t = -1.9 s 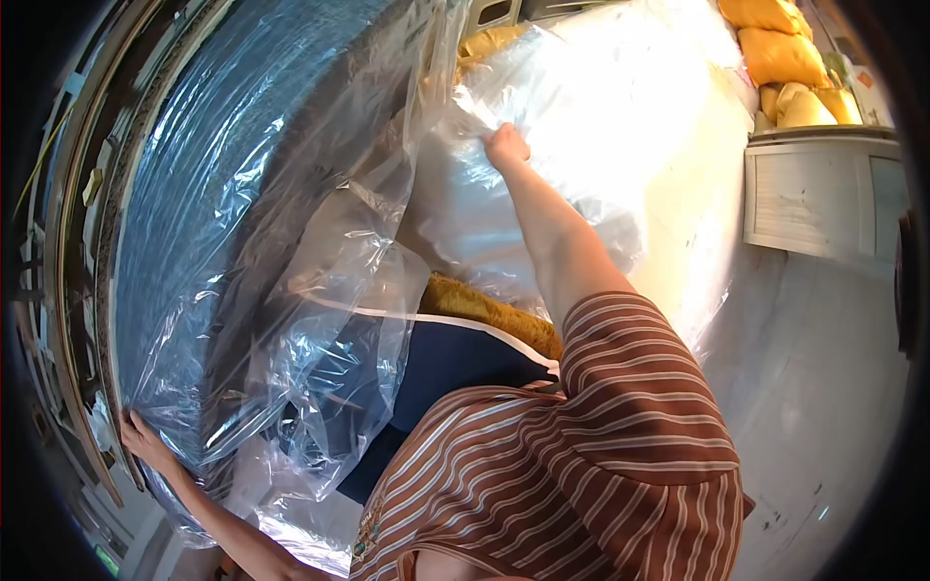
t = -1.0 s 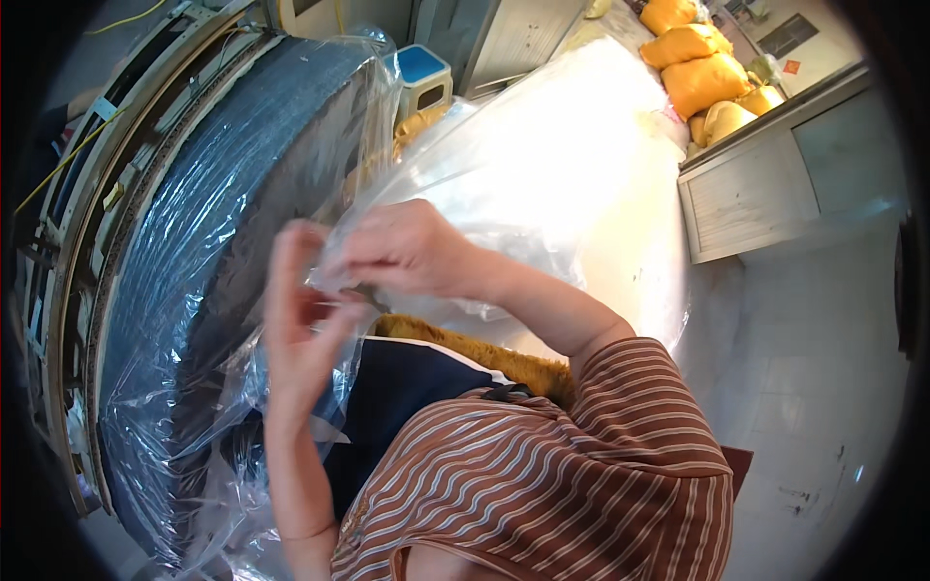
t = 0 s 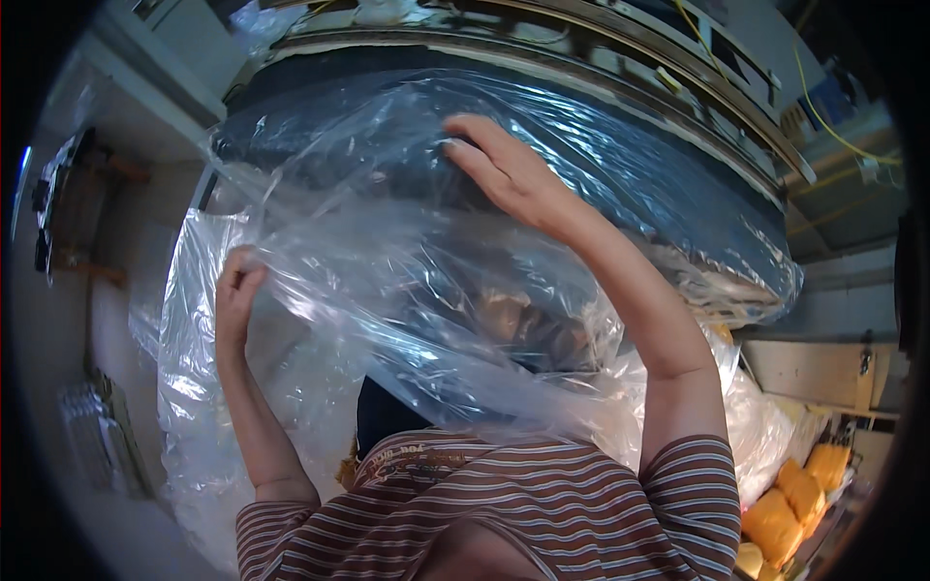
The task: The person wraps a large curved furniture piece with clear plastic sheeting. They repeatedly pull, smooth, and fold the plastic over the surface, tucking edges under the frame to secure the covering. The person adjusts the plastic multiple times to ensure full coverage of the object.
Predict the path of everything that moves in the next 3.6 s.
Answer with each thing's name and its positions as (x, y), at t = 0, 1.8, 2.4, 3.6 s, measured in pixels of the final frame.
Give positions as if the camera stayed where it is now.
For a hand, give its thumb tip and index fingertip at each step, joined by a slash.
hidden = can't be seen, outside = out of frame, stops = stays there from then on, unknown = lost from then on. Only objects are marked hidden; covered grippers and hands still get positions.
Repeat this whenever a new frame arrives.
large clear plastic sheet: (429, 276) (386, 228) (388, 222) (588, 284)
left hand: (258, 271)/(260, 255) (276, 143)/(276, 144) (226, 160)/(223, 159) (217, 92)/(210, 87)
right hand: (458, 153)/(454, 130) (454, 169)/(446, 168) (546, 137)/(557, 141) (796, 283)/(800, 269)

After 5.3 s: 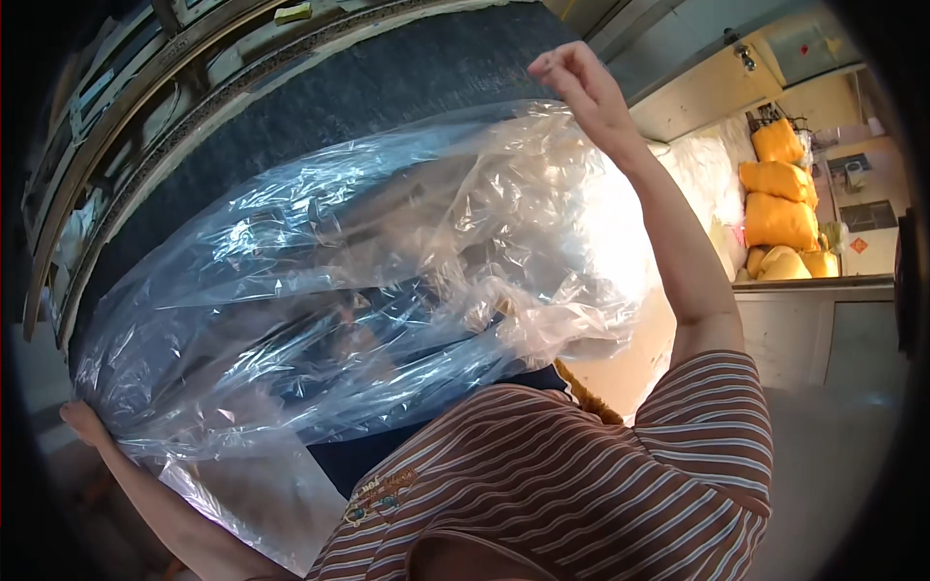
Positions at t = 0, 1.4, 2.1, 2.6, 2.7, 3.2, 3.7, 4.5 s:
large clear plastic sheet: (378, 283) (319, 374) (312, 348) (280, 285) (279, 269) (262, 257) (271, 260) (389, 250)
right hand: (536, 81)/(536, 62) (409, 168)/(417, 166) (456, 38)/(448, 34) outside outside outside outside (546, 86)/(548, 58)

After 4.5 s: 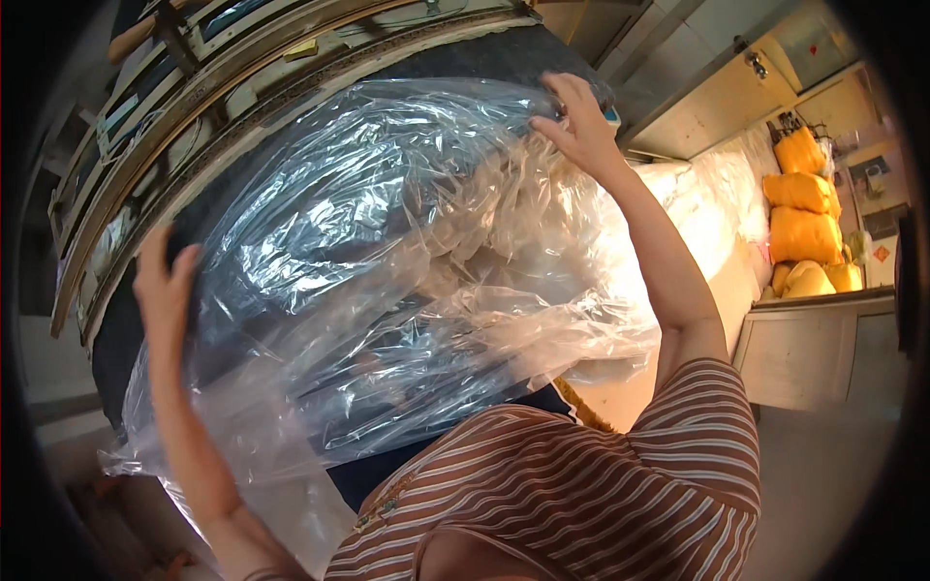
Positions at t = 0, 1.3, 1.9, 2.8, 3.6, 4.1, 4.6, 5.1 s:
large clear plastic sheet: (400, 276) (360, 304) (384, 290) (367, 260) (365, 277) (406, 297) (327, 289) (330, 275)
left hand: (175, 248)/(163, 232) (134, 312)/(137, 322) (131, 312)/(134, 326) (132, 318)/(134, 332) (129, 323)/(131, 331) (146, 442)/(147, 441) (95, 338)/(97, 333) (104, 271)/(107, 277)
right hand: (549, 114)/(551, 85) (461, 74)/(474, 58) (553, 147)/(550, 138) (474, 54)/(481, 53) (472, 110)/(478, 85) (481, 78)/(489, 73) (458, 15)/(462, 13) (454, 19)/(464, 16)

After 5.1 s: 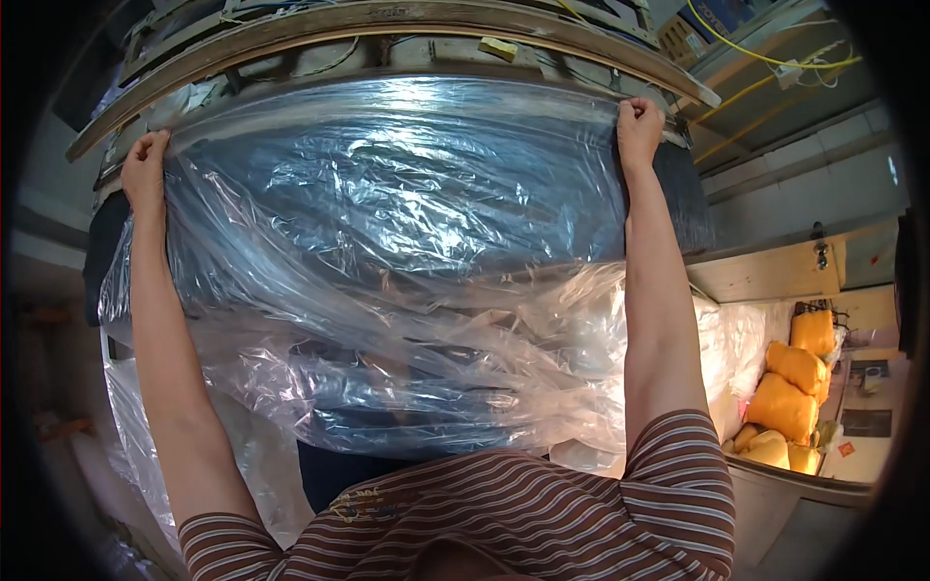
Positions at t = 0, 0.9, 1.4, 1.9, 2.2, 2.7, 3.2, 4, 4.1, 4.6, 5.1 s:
large clear plastic sheet: (407, 276) (395, 298) (344, 321) (382, 251) (338, 313) (298, 358) (438, 357) (420, 405) (412, 416) (481, 409) (563, 305)
left hand: (162, 131)/(162, 138) (148, 184)/(144, 183) (364, 133)/(360, 111) (202, 369)/(184, 371) (197, 378)/(184, 368) (190, 441)/(166, 409) (451, 467)/(456, 436) unknown
right hand: (624, 103)/(633, 104) (631, 140)/(639, 144) (474, 227)/(453, 173) (550, 119)/(549, 89) (301, 364)/(280, 326) (643, 4)/outside (393, 392)/(367, 355) (507, 357)/(505, 345) (526, 347)/(526, 331) (686, 449)/(690, 442) (801, 207)/(801, 195)

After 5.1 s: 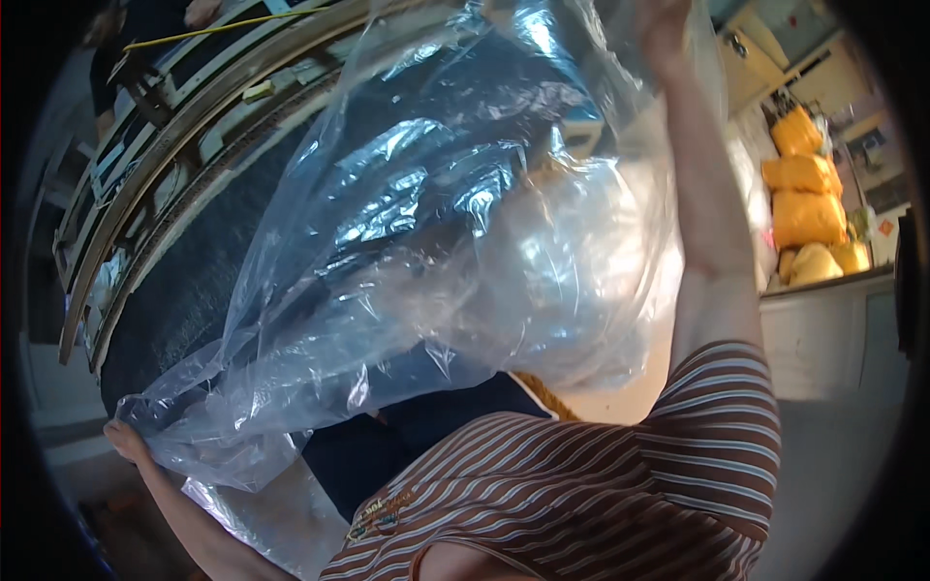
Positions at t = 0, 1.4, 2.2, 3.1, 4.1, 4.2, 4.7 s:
large clear plastic sheet: (436, 247) (240, 376) (301, 378) (335, 274) (338, 291) (335, 292) (284, 288)
left hand: (113, 420)/(112, 422) (99, 394)/(101, 395) (109, 384)/(113, 382) (112, 415)/(112, 417) (104, 463)/(105, 460) (105, 473)/(106, 469) (99, 466)/(99, 455)
right hand: outside (277, 471)/(269, 462) (559, 221)/(546, 199) (458, 86)/(467, 49) (436, 99)/(445, 94) (432, 98)/(442, 94) outside

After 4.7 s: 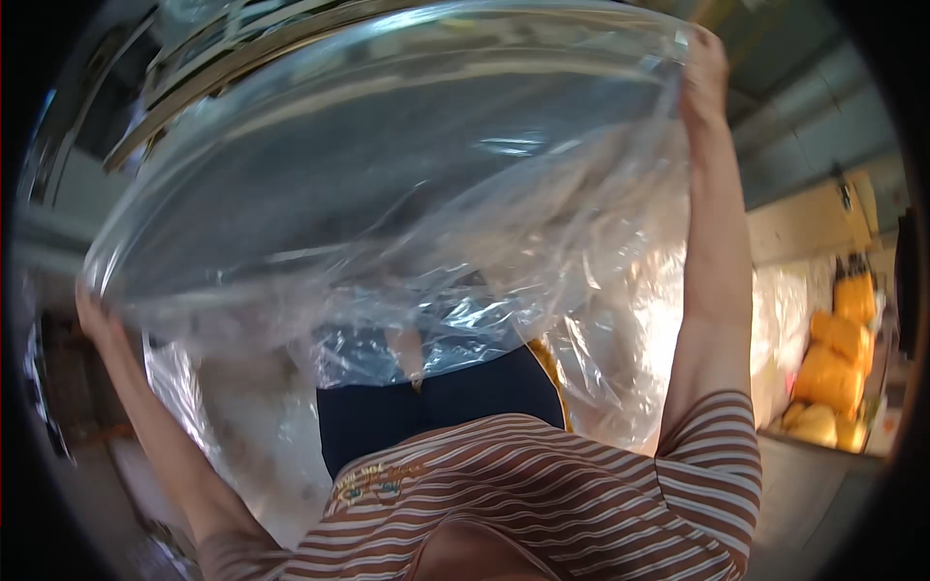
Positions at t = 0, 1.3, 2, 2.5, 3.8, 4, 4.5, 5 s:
large clear plastic sheet: (414, 211) (345, 217) (466, 240) (510, 262) (404, 233) (366, 234) (341, 243) (323, 285)
left hand: (89, 281)/(95, 271) (133, 184)/(138, 187) (163, 145)/(164, 132) (402, 133)/(397, 130) (151, 219)/(152, 222) (160, 191)/(158, 193) (155, 191)/(157, 194) (160, 182)/(158, 184)
right hand: (680, 34)/(674, 33) (662, 61)/(661, 67) (593, 135)/(608, 144) (682, 290)/(689, 292) (688, 114)/(686, 111) (679, 91)/(691, 89) (237, 251)/(229, 227) (610, 349)/(584, 353)

